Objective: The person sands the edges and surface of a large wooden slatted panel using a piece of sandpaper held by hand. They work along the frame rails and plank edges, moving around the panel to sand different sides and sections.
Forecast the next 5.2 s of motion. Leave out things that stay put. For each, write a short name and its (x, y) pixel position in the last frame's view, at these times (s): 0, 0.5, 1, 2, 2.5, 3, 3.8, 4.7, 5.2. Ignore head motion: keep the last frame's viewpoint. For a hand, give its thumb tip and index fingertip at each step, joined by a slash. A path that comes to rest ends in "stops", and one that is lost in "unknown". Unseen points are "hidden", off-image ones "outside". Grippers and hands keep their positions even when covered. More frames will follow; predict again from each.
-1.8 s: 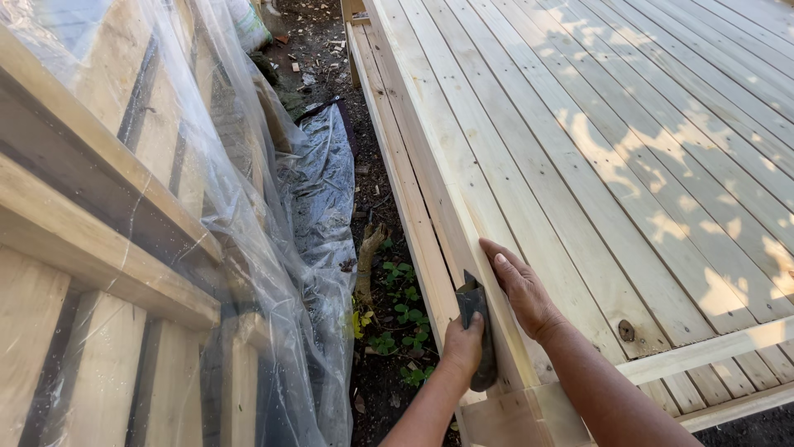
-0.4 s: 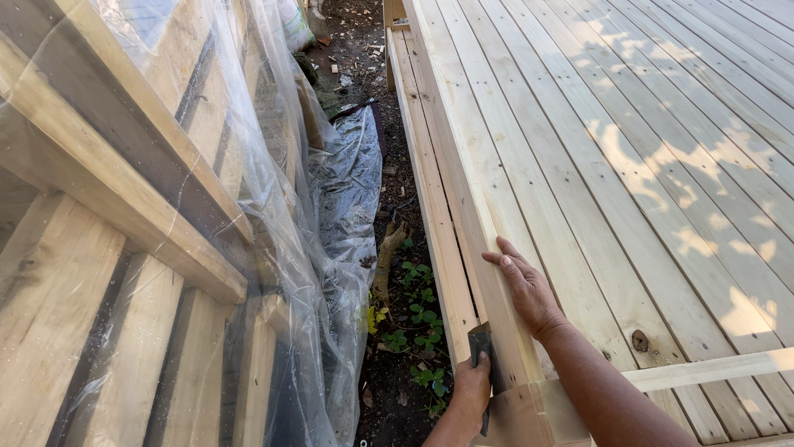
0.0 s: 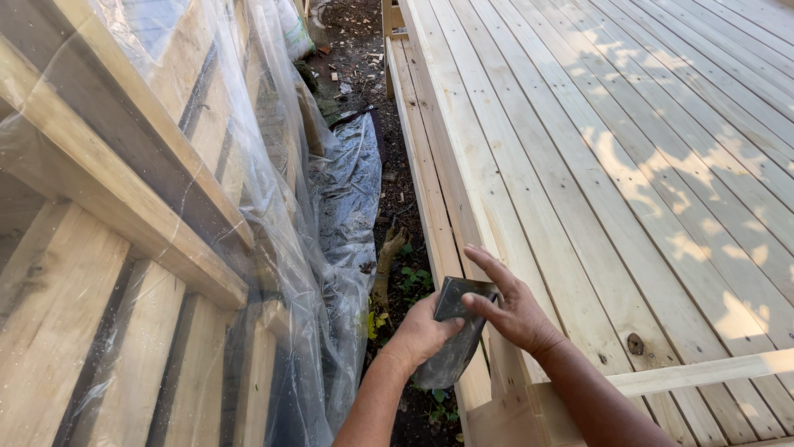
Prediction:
dark gray sandpaper sheet: (453, 330) (458, 280) (419, 282) (486, 360) (487, 364) (497, 367) (515, 374) (505, 371) (498, 377)
left hand: (465, 315)/(462, 300) (396, 295)/(401, 268) (432, 306)/(430, 295) (489, 366)/(500, 375) (489, 374)/(497, 382) (499, 378)/(508, 372) (502, 387)/(513, 378) (499, 387)/(504, 375) (496, 392)/(500, 382)
right hand: (465, 296)/(467, 251) (491, 257)/(491, 258) (481, 274)/(480, 272) (491, 269)/(490, 250) (494, 266)/(480, 255) (495, 266)/(480, 258) (499, 263)/(484, 257) (504, 261)/(490, 252) (514, 260)/(497, 251)

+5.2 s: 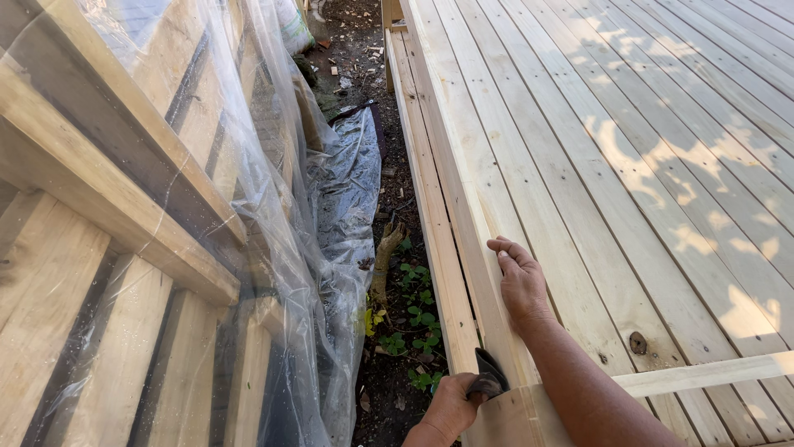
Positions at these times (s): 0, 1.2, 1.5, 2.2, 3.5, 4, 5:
dark gray sandpaper sheet: (489, 376) (510, 362) (489, 377) (495, 371) (511, 354) (560, 418) (517, 381)
left hand: (486, 391)/(491, 381) (493, 392)/(500, 384) (486, 392)/(490, 383) (486, 394)/(489, 386) (519, 394)/(511, 388) outside (529, 415)/(526, 415)
right hand: (504, 254)/(487, 245) (502, 252)/(488, 240) (502, 253)/(488, 242) (502, 254)/(487, 244) (528, 262)/(512, 254) (570, 293)/(549, 285) (540, 289)/(520, 288)

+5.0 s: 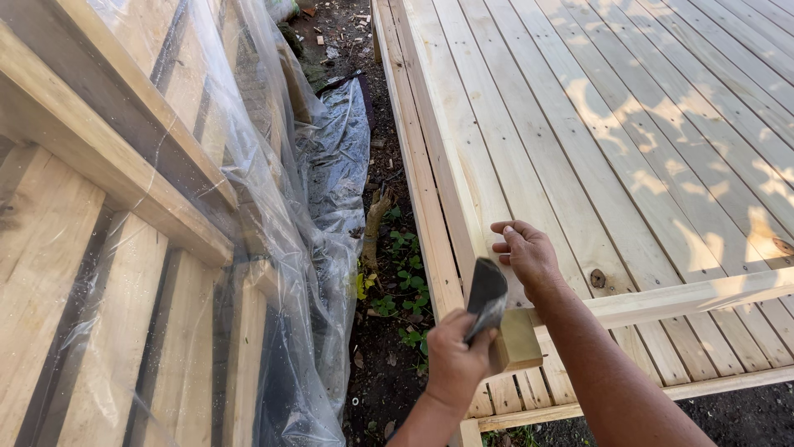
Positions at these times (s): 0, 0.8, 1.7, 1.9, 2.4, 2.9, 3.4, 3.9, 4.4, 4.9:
dark gray sandpaper sheet: (485, 302) (503, 320) (490, 319) (479, 305) (494, 318) (498, 331) (502, 327) (493, 310) (483, 287) (485, 294)
left hand: (494, 328)/(492, 329) (504, 347)/(506, 347) (497, 343)/(498, 343) (493, 328)/(492, 329) (501, 347)/(502, 345) (505, 359)/(504, 356) (505, 355)/(508, 356) (498, 335)/(500, 337) (494, 319)/(487, 318) (498, 326)/(492, 327)

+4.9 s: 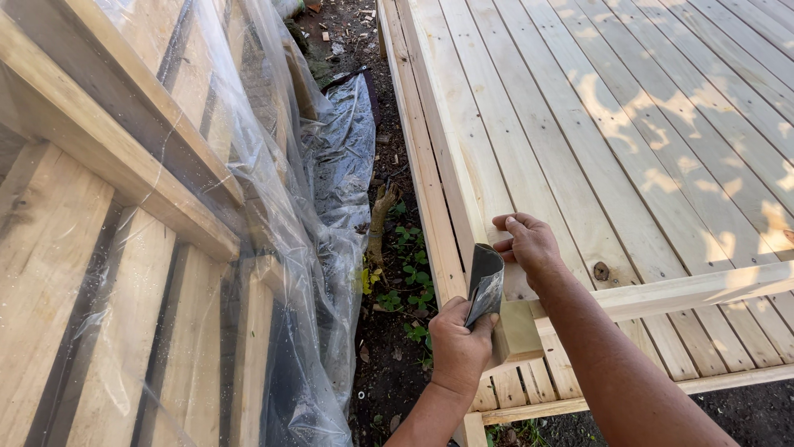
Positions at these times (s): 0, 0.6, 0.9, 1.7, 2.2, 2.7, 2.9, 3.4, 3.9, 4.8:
dark gray sandpaper sheet: (484, 286) (499, 320) (477, 277) (521, 280) (468, 230) (481, 217) (488, 222) (476, 190) (474, 179) (476, 168)
left hand: (496, 318)/(491, 318) (506, 347)/(504, 345) (490, 305)/(486, 306) (506, 306)/(510, 287) (465, 262)/(468, 236) (508, 250)/(509, 222) (497, 249)/(507, 241) (485, 210)/(496, 207) (485, 194)/(495, 191) (484, 185)/(495, 178)
right hand: (510, 220)/(495, 223) (511, 220)/(496, 222) (510, 220)/(495, 221) (553, 214)/(535, 211) (568, 217)/(550, 213) (582, 214)/(567, 207) (594, 210)/(580, 204) (582, 196)/(572, 199) (577, 193)/(567, 197) (564, 190)/(559, 196)

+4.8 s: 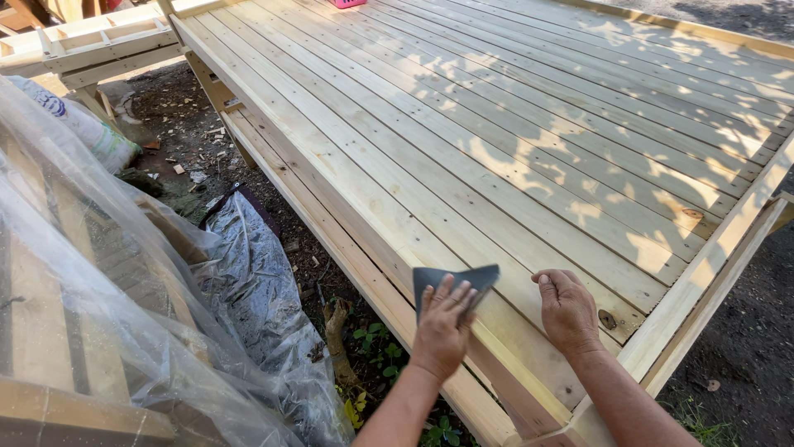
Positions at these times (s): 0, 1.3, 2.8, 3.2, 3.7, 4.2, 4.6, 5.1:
dark gray sandpaper sheet: (452, 289) (406, 237) (545, 363) (549, 368) (547, 374) (539, 381) (537, 383) (546, 372)
left hand: (472, 307)/(473, 290) (425, 255)/(431, 242) (576, 398)/(568, 394) (583, 388)/(581, 385) (571, 397)/(578, 393) (570, 398)/(576, 394) (570, 401)/(578, 394) (572, 393)/(578, 391)
right hand: (544, 276)/(537, 279) (632, 284)/(622, 280) (647, 286)/(628, 283) (647, 290)/(630, 285) (651, 293)/(636, 287) (645, 288)/(630, 283) stops

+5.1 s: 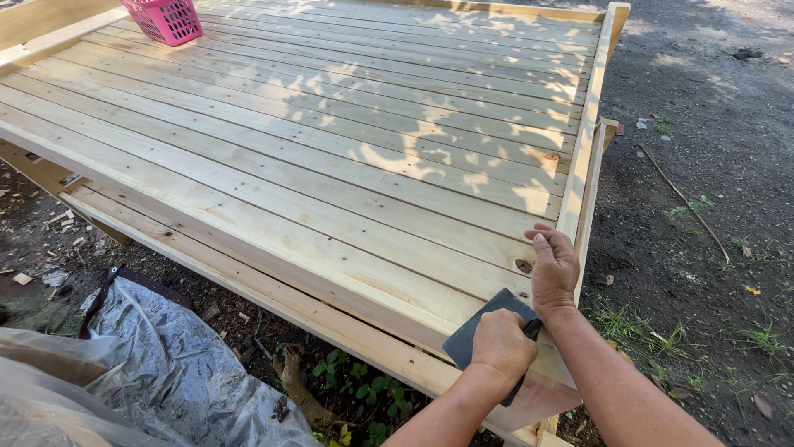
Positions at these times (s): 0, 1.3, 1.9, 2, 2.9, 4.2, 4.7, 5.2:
dark gray sandpaper sheet: (493, 338) (486, 350) (497, 317) (510, 282) (628, 346) (602, 364) (597, 389) (599, 363)
left hand: (518, 346)/(522, 342) (514, 349)/(514, 342) (530, 319)/(528, 313) (529, 302)/(526, 290) (556, 291)/(556, 273) (572, 289)/(578, 251) (573, 305)/(575, 257) (571, 298)/(574, 256)
right hand: (539, 237)/(528, 235) (538, 238)/(527, 237) (557, 233)/(545, 228) (573, 238)/(556, 225) (630, 352)/(628, 316) (590, 382)/(595, 364) (588, 399)/(596, 372) (591, 380)/(578, 381)

